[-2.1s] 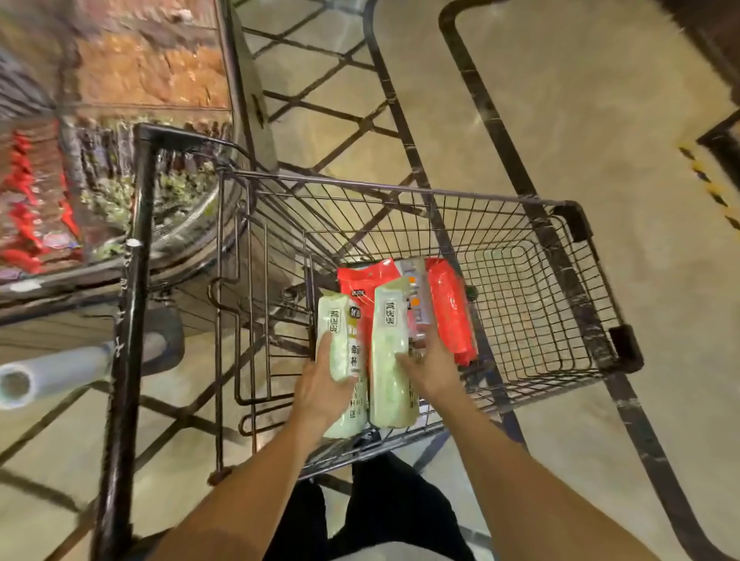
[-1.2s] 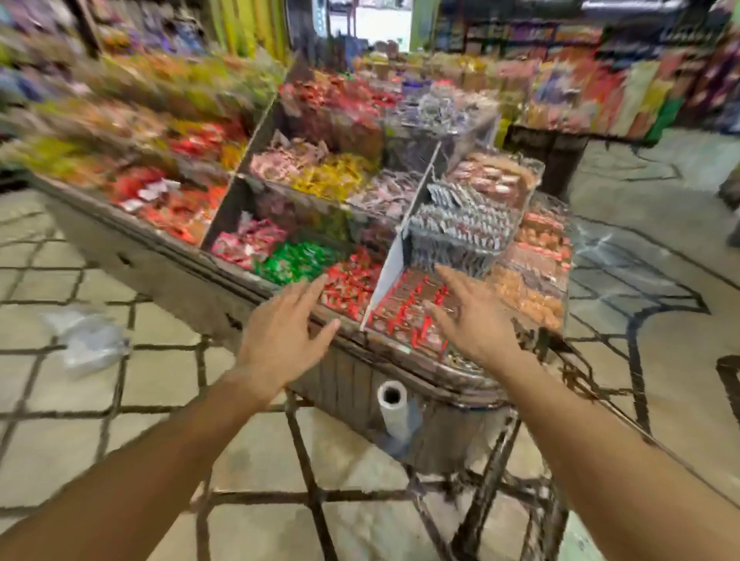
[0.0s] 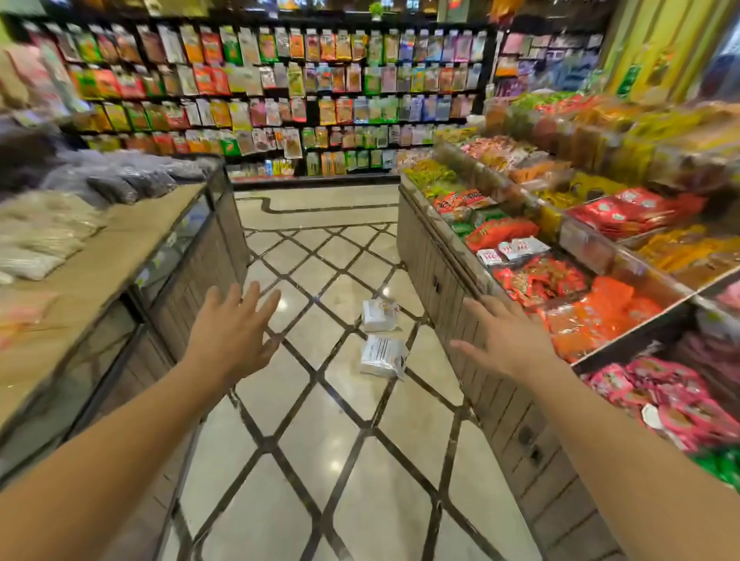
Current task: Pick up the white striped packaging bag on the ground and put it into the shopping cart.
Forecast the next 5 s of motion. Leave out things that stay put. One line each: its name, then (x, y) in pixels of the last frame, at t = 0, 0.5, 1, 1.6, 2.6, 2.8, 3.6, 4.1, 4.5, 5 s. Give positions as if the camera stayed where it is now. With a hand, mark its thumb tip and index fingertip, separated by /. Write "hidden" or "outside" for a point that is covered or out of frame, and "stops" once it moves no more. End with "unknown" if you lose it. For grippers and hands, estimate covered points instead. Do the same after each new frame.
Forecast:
white striped packaging bag: (383, 356) (383, 356) (383, 356) (383, 356) (381, 352) (379, 351) (381, 350) (377, 338) (389, 285) (419, 195)
left hand: (283, 336)/(272, 290) (281, 264)/(272, 242) (315, 221)/(309, 211) (344, 253)/(333, 259) (384, 334)/(380, 327) (384, 330)/(372, 329) (381, 340)/(380, 342) (380, 324)/(378, 321) (390, 274)/(391, 272) (417, 180)/(431, 183)
right hand: (449, 339)/(465, 294) (370, 266)/(386, 245) (370, 237)/(387, 226) (383, 258)/(398, 255) (383, 344)/(402, 348) (381, 341)/(400, 348) (385, 337)/(399, 342) (384, 327)/(398, 330) (397, 277)/(415, 278) (423, 180)/(449, 184)

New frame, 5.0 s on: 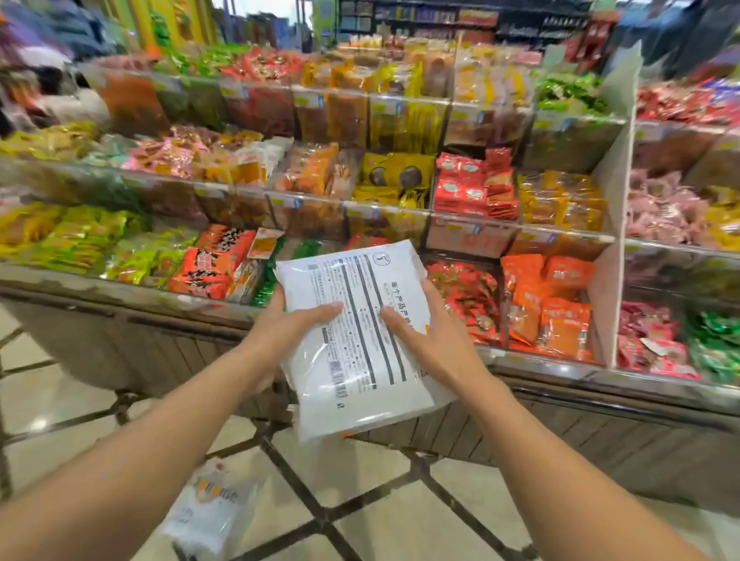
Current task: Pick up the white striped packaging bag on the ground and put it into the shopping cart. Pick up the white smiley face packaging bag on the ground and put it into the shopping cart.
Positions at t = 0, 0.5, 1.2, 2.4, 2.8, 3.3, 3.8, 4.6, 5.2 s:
white striped packaging bag: (358, 335) outside hidden hidden outside outside outside outside outside
left hand: (346, 312)/(323, 289) outside unknown
right hand: (385, 307)/(414, 274) outside unknown

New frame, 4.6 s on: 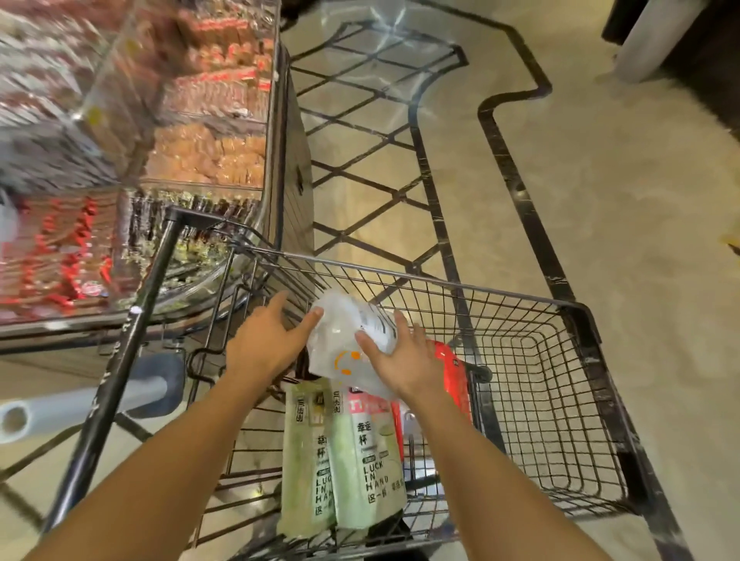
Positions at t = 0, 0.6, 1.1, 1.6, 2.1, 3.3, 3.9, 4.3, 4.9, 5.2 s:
white striped packaging bag: (350, 342) (286, 393) hidden hidden hidden hidden hidden hidden hidden hidden
left hand: (320, 307)/(286, 291) (15, 351)/outside unknown
right hand: (358, 331)/(396, 308) (128, 318)/(189, 247) unknown

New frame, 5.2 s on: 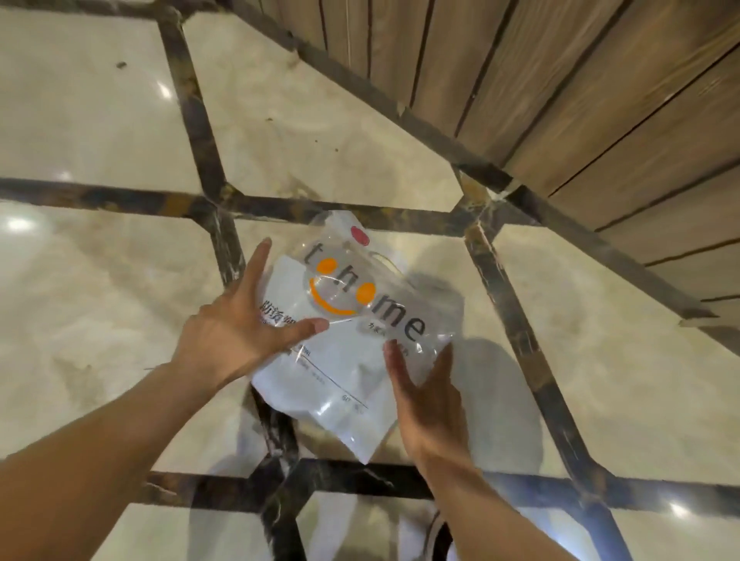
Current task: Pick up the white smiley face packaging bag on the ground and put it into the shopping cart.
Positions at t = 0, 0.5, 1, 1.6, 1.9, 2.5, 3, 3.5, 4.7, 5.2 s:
white smiley face packaging bag: (350, 335) (389, 348) hidden hidden hidden hidden hidden hidden hidden hidden
left hand: (329, 316)/(270, 238) (379, 348)/(308, 266) unknown
right hand: (389, 339)/(442, 329) (440, 330)/(490, 324) unknown

